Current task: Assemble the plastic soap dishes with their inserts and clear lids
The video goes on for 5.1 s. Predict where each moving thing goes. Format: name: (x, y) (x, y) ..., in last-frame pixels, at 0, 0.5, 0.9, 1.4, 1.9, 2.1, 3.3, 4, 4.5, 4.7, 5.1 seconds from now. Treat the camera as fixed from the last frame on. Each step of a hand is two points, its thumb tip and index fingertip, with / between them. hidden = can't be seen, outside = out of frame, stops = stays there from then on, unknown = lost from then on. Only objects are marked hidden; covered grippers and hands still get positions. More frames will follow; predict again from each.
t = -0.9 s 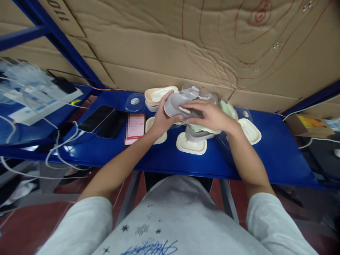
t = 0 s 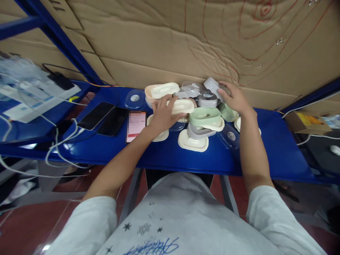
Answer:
grey slotted soap dish: (214, 87) (217, 94) stops
cream soap dish tray: (193, 141) (193, 141) (191, 151) (193, 160) (190, 162) (189, 163) (191, 154) (189, 154) (275, 152) (276, 149) (274, 148)
grey slotted soap dish: (200, 132) (200, 132) (200, 132) (199, 137) (192, 146) (192, 147) (192, 151) (190, 152) (274, 150) (276, 148) (267, 147)
clear plastic lid: (175, 126) (175, 126) (175, 126) (175, 126) (175, 126) (175, 126) (192, 147) (190, 149) (276, 148) (277, 145) (268, 144)
cream soap dish tray: (159, 132) (159, 132) (159, 132) (159, 132) (159, 132) (159, 132) (159, 132) (159, 132) (159, 134) (166, 143) (183, 152)
green slotted soap dish: (205, 116) (205, 116) (205, 116) (205, 116) (205, 116) (205, 116) (205, 116) (205, 116) (205, 116) (205, 116) (207, 125)
cream soap dish tray: (182, 106) (181, 122) stops
left hand: (186, 114)/(178, 98) (176, 133)/(177, 122) (181, 164)/(186, 154) (183, 167)/(185, 154) (182, 165)/(184, 152) (182, 165)/(185, 155) (186, 162)/(191, 153) (183, 162)/(186, 152) (171, 151)/(175, 143) (178, 163)/(185, 155) (173, 160)/(181, 159)
right hand: (218, 90)/(216, 83) (222, 121)/(221, 105) (196, 163)/(189, 151) (204, 149)/(195, 142) (193, 162)/(187, 156) (192, 167)/(187, 158) (196, 164)/(199, 145) (197, 163)/(193, 148) (265, 160)/(287, 154) (263, 154)/(288, 149) (218, 137)/(216, 125)

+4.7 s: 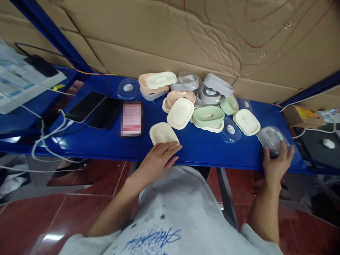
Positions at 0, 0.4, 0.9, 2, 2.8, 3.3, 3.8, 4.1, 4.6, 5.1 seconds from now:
cream soap dish tray: (164, 135) (181, 145) (185, 155) (189, 151) (186, 149) (236, 122) hidden hidden hidden hidden
green slotted soap dish: (208, 116) (207, 117) (187, 141) (189, 150) (186, 148) (235, 120) (261, 111) (264, 112) stops
clear plastic lid: (231, 130) (231, 130) (231, 130) (230, 130) (189, 146) (239, 117) (263, 110) stops
cream soap dish tray: (215, 129) (215, 129) (215, 129) (215, 129) (215, 129) (215, 129) (215, 129) (203, 129) (185, 143) (183, 142)
green slotted soap dish: (229, 105) (229, 105) (229, 105) (229, 105) (229, 105) (229, 105) (229, 105) (229, 105) (229, 105) (236, 101)
left hand: (176, 157)/(183, 148) (170, 153)/(179, 152) (181, 158)/(187, 146) (182, 160)/(184, 152) (182, 159)/(182, 137) (178, 153)/(177, 130) (183, 152)/(183, 132) (183, 152)/(182, 131) (181, 154)/(184, 141) (179, 154)/(184, 142)
right hand: (260, 147)/(284, 142) (217, 131)/(215, 118) (187, 160)/(183, 154) (225, 139)/(230, 129) (196, 162)/(190, 151) (233, 137)/(249, 119) (263, 108)/(270, 107) (210, 141)/(209, 131) (222, 111)/(233, 97) (241, 106)/(242, 103)

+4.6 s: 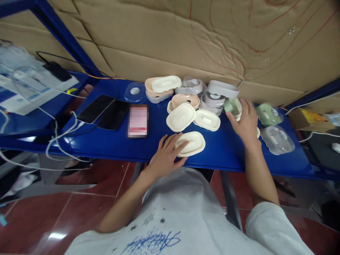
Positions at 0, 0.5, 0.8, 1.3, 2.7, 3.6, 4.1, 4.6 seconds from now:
clear plastic lid: (215, 98) (215, 98) (215, 98) (215, 98) (191, 148) (214, 148) (243, 136) (243, 136)
cream soap dish tray: (190, 144) (188, 143) (188, 148) (191, 147) (188, 150) (211, 150) (225, 144) (239, 139)
green slotted soap dish: (233, 107) (240, 103) (230, 127) (192, 145) (189, 148) (211, 149) (241, 139) (241, 139)
cream soap dish tray: (181, 117) (181, 117) (181, 117) (181, 117) (181, 117) (180, 119) (188, 142) (183, 140)
pink slotted soap dish: (185, 100) (185, 100) (185, 100) (185, 100) (185, 100) (185, 100) (185, 100) (184, 116)
left hand: (185, 156)/(188, 143) (183, 156)/(188, 143) (178, 157)/(189, 147) (182, 157)/(184, 134) (185, 159)/(188, 140) (186, 153)/(185, 132) (180, 149)/(181, 144) (180, 148)/(178, 130)
right hand: (226, 113)/(237, 99) (245, 109)/(246, 105) (232, 147)/(237, 136) (197, 161)/(191, 153) (206, 143)/(199, 133) (213, 161)/(210, 148) (217, 134)/(207, 123) (191, 124)/(188, 120)

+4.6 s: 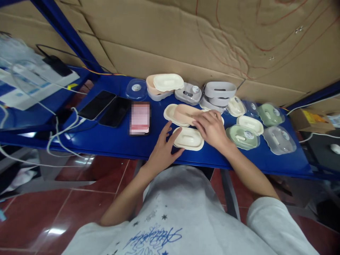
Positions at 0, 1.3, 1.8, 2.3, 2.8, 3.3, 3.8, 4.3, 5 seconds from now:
clear plastic lid: (245, 135) (245, 135) (245, 135) (245, 135) (245, 135) (245, 135) (234, 131) (231, 128) (231, 128)
green slotted soap dish: (243, 137) (243, 137) (243, 137) (243, 137) (243, 137) (243, 137) (234, 133) (230, 130) (230, 130)
cream soap dish tray: (188, 139) (189, 138) (189, 141) (190, 144) (308, 125) hidden hidden hidden hidden
pink slotted soap dish: (188, 115) (189, 136) (189, 140) (191, 143) (308, 123) (299, 145) stops
clear plastic lid: (191, 91) (191, 93) (191, 137) (193, 141) (310, 121) (300, 143) stops
cream soap dish tray: (171, 113) (171, 113) (171, 113) (171, 113) (171, 113) (171, 113) (182, 131) (177, 128) (169, 128)
grey slotted soap dish: (187, 94) (187, 94) (187, 94) (187, 94) (187, 94) (187, 94) (187, 94) (187, 94) (176, 98)
left hand: (182, 147)/(181, 129) (182, 148)/(185, 142) (183, 149)/(180, 129) (184, 153)/(182, 133) (182, 150)/(186, 138) (183, 149)/(187, 140) (179, 143)/(183, 139) (175, 139)/(178, 136) (174, 137)/(177, 134)
right hand: (194, 123)/(191, 119) (190, 97)/(197, 88) (198, 154)/(193, 138) (195, 158)/(189, 143) (296, 132)/(322, 119) (323, 153)/(318, 140) (213, 140)/(212, 127) (201, 134)/(198, 122) (183, 109)/(179, 100)

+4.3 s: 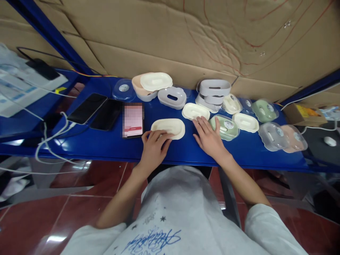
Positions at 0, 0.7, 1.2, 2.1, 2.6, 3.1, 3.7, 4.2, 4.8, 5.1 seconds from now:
cream soap dish tray: (168, 129) (163, 128) (179, 148) (181, 143) (178, 142) (177, 144) (179, 145) (179, 144) (181, 95) (180, 94)
grey slotted soap dish: (172, 97) (167, 97) (176, 137) (180, 142) (178, 140) (177, 142) (179, 144) (179, 142) (181, 94) (180, 93)
clear plastic lid: hidden hidden (181, 93) (181, 92) (183, 102) (178, 139) (179, 142) (180, 139) (182, 91) (181, 89)
left hand: (169, 139)/(173, 137) (169, 138)/(171, 134) (178, 151)/(182, 138) (177, 153)/(181, 142) (178, 154)/(173, 125) (179, 153)/(174, 125) (179, 157)/(177, 128) (179, 156)/(179, 131) (179, 103)/(173, 81) (171, 108)/(172, 97)
right hand: (196, 133)/(193, 121) (177, 109)/(173, 100) (192, 152)/(185, 145) (184, 99)/(182, 89) (181, 110)/(184, 99) (181, 154)/(176, 139) (181, 158)/(175, 146) (183, 156)/(178, 141) (203, 146)/(199, 136) (200, 147)/(194, 138)

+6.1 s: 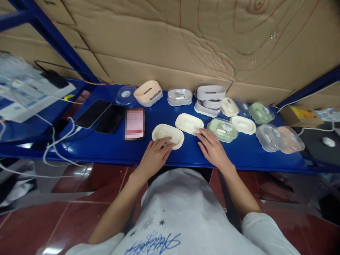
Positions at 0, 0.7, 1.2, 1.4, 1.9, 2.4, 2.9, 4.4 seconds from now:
grey slotted soap dish: (211, 92) (204, 107) (182, 143) (181, 142) (184, 145) (183, 147) (185, 151) (173, 141)
cream soap dish tray: (168, 136) (181, 143) (180, 155) (179, 152) (182, 145) (179, 144) (184, 150) (173, 146)
clear plastic lid: hidden (199, 91) (199, 91) (199, 91) (204, 88) (203, 101) (187, 141) (172, 138)
left hand: (170, 149)/(176, 146) (176, 156)/(174, 135) (178, 157)/(180, 142) (178, 155)/(179, 142) (178, 156)/(179, 144) (176, 158)/(177, 139) (178, 159)/(179, 139) (167, 150)/(171, 140)
right hand: (200, 144)/(194, 133) (205, 123)/(202, 118) (186, 155)/(179, 153) (185, 157)/(179, 152) (203, 91)/(200, 82) (218, 103)/(211, 97) (200, 155)/(196, 143) (185, 151)/(176, 139)

